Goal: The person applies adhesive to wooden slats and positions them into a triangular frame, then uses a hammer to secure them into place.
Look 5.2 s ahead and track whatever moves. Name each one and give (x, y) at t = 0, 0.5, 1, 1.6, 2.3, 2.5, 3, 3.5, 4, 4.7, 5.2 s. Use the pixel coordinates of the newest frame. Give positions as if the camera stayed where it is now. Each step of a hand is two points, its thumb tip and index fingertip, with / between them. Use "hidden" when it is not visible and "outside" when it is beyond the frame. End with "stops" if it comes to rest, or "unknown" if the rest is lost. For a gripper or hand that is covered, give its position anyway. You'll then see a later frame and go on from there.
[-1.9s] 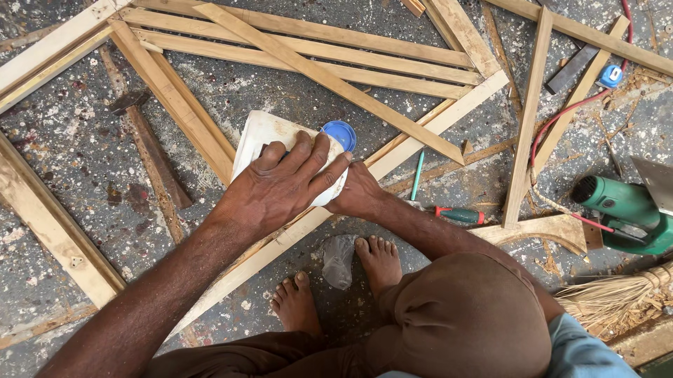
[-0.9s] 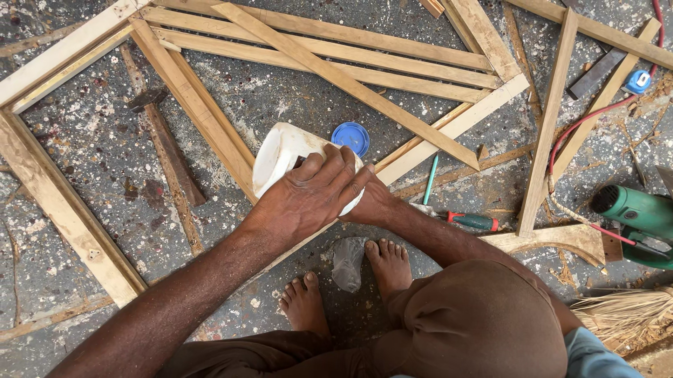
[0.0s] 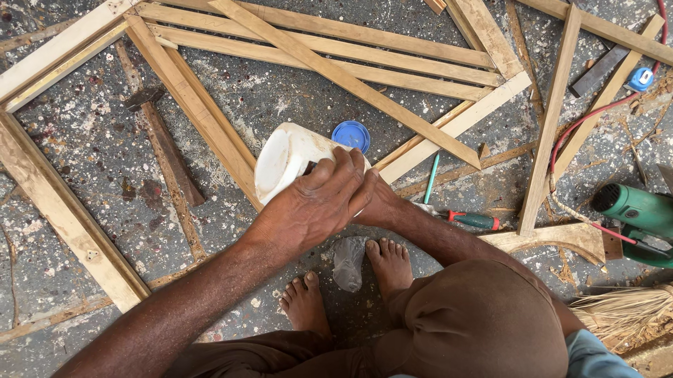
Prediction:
white glue jar: (306, 168) (319, 175) (316, 160) (272, 154) (284, 156) (282, 154) (279, 154) (276, 154) (275, 154) (276, 154) (281, 153)
left hand: (341, 201)/(371, 166) (335, 197)/(370, 168) (312, 209)/(320, 127) (276, 197)/(248, 123) (287, 198)/(265, 123) (286, 198)/(263, 121) (282, 196)/(258, 121) (281, 195)/(256, 121) (280, 196)/(254, 121) (281, 194)/(256, 121) (285, 193)/(261, 121)
right hand: (336, 210)/(332, 188) (343, 216)/(339, 198) (380, 194)/(357, 168) (469, 172)/(461, 158) (509, 177)/(485, 154) (511, 181)/(487, 157) (507, 170)/(483, 142) (509, 173)/(486, 144) (511, 173)/(482, 149) (511, 174)/(484, 152) (507, 163)/(481, 138)

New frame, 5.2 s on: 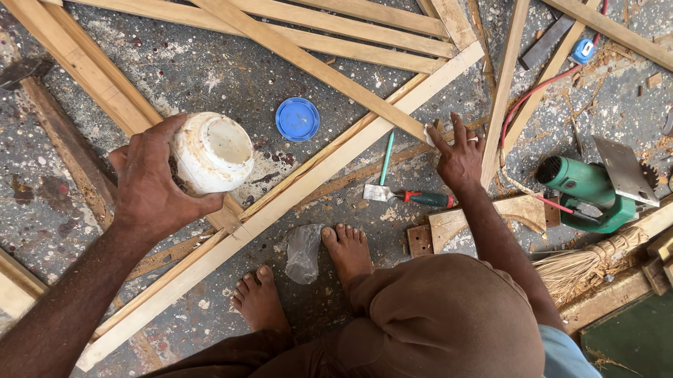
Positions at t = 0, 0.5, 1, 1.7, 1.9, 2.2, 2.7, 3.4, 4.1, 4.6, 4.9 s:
white glue jar: (210, 153) (205, 153) (203, 156) (209, 154) (206, 154) (202, 155) (208, 159) (203, 155) (211, 152) (217, 149) (232, 149)
thin wooden slat with angled ends: (298, 56) (298, 56) (298, 56) (298, 56) (298, 56) (298, 56) (298, 56) (298, 56) (283, 51) (266, 24) (287, 32)
left hand: (220, 197)/(181, 117) (216, 199)/(175, 116) (213, 199)/(173, 121) (218, 198)/(180, 118) (216, 197)/(178, 118) (212, 199)/(171, 120) (215, 201)/(177, 122) (211, 199)/(171, 120) (227, 191)/(172, 114) (223, 191)/(178, 111) (288, 127)/(292, 77)
right hand: (452, 149)/(426, 124) (455, 157)/(431, 140) (451, 152)/(445, 125) (440, 159)/(432, 144) (442, 160)/(438, 139) (453, 167)/(425, 138) (436, 159)/(431, 128) (439, 176)/(436, 148) (402, 140)/(402, 108) (402, 122)/(401, 99) (450, 149)/(455, 121)

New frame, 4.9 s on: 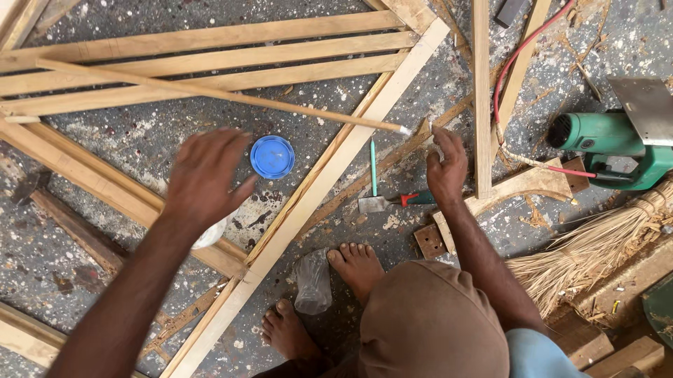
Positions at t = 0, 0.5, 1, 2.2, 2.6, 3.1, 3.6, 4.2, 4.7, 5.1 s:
thin wooden slat with angled ends: (223, 94) (249, 102) (252, 114) (248, 113) (248, 114) (249, 113) (246, 113) (244, 112) (230, 116) (227, 116)
left hand: (254, 182)/(242, 134) (339, 127)/(339, 117) (337, 138)/(339, 122) (335, 137)/(335, 122) (337, 137)/(337, 121) (338, 136)/(336, 121) (335, 135)/(336, 120) (342, 137)/(333, 128) (346, 149)/(322, 134) (343, 151)/(320, 137)
right hand: (433, 147)/(429, 119) (438, 164)/(430, 128) (453, 166)/(436, 135) (419, 175)/(424, 142) (439, 169)/(440, 137) (438, 174)/(443, 138) (427, 171)/(453, 135) (415, 185)/(418, 154) (443, 179)/(412, 163) (443, 176)/(409, 165)

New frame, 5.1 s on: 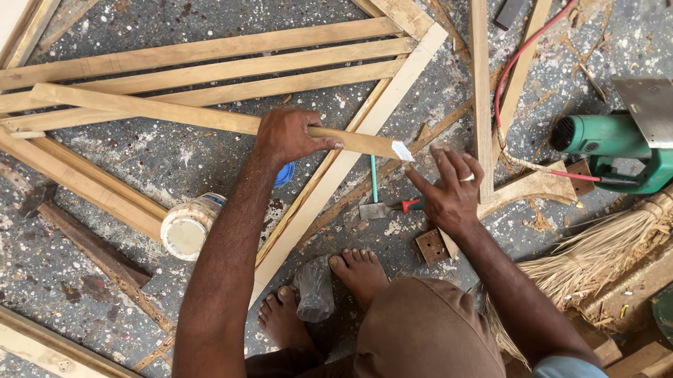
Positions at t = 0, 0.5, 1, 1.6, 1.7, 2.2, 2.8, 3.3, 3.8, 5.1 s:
white glue jar: (191, 227) (191, 227) (191, 227) (191, 227) (191, 227) (191, 227) (191, 227) (191, 227) (191, 227) (214, 232)
thin wooden slat with angled ends: (222, 120) (220, 122) (220, 123) (204, 119) (190, 113) (118, 83) outside (111, 177) (175, 163) (159, 184)
left hand: (340, 152)/(316, 138) (339, 154)/(316, 141) (335, 155)/(313, 140) (330, 145)/(306, 135) (332, 147)/(308, 134) (215, 65)/(186, 44) outside (4, 175)/(11, 167) (87, 170)/(84, 166) (228, 242)/(231, 222)
right hand: (441, 175)/(407, 165) (442, 163)/(408, 149) (439, 185)/(415, 168) (430, 175)/(454, 145) (419, 165)/(451, 139) (435, 184)/(453, 157) (355, 160)/(365, 122) (327, 171)/(314, 138) (326, 161)/(320, 131) (302, 217)/(301, 212)

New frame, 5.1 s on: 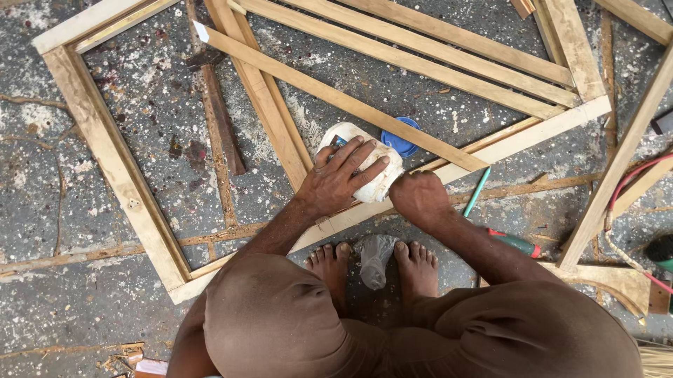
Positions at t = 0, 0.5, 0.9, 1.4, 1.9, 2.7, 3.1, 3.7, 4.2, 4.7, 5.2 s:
white glue jar: (360, 162) (362, 169) (365, 168) (357, 156) (334, 162) stops
thin wooden slat with angled ends: (342, 101) (342, 101) (342, 101) (342, 101) (335, 96) (285, 99) (288, 107) (278, 115) (275, 119) stops
left hand: (357, 178)/(384, 160) (364, 182)/(394, 172) (373, 188)/(398, 176) (367, 181)/(352, 129) (334, 173)/(286, 110) (412, 157)/(425, 120) (415, 152)/(427, 109) (412, 159)/(424, 116) stops
right hand: (407, 195)/(407, 192) (382, 208)/(380, 197) (381, 211)/(377, 196) (406, 194)/(390, 174) (457, 171)/(472, 144) (492, 159)/(512, 132) (517, 172)/(511, 141) (521, 166)/(499, 152) (534, 157)/(514, 143) (542, 150)/(516, 136) (523, 170)/(502, 142)

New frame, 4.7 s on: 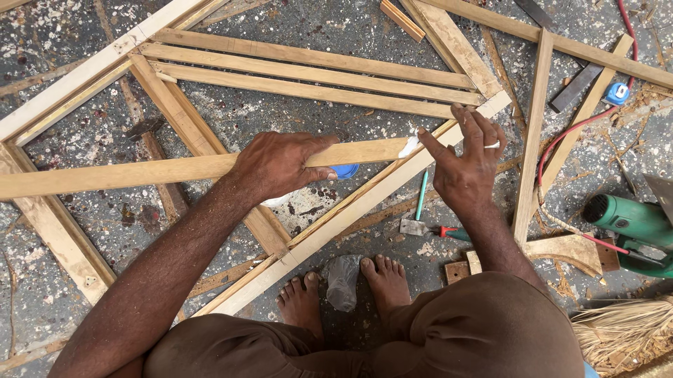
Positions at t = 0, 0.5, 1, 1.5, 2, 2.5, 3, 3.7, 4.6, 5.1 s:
thin wooden slat with angled ends: (195, 168) (196, 167) (194, 168) (196, 171) (228, 185) (237, 183) (238, 182) (239, 182) stops
right hand: (444, 143)/(418, 136) (436, 164)/(409, 143) (437, 165)/(409, 142) (439, 170)/(419, 155) (410, 170)/(435, 127) (431, 160)/(429, 124) (445, 145)/(430, 116) (445, 147)/(438, 114) (413, 159)/(426, 125) (415, 162)/(409, 136)

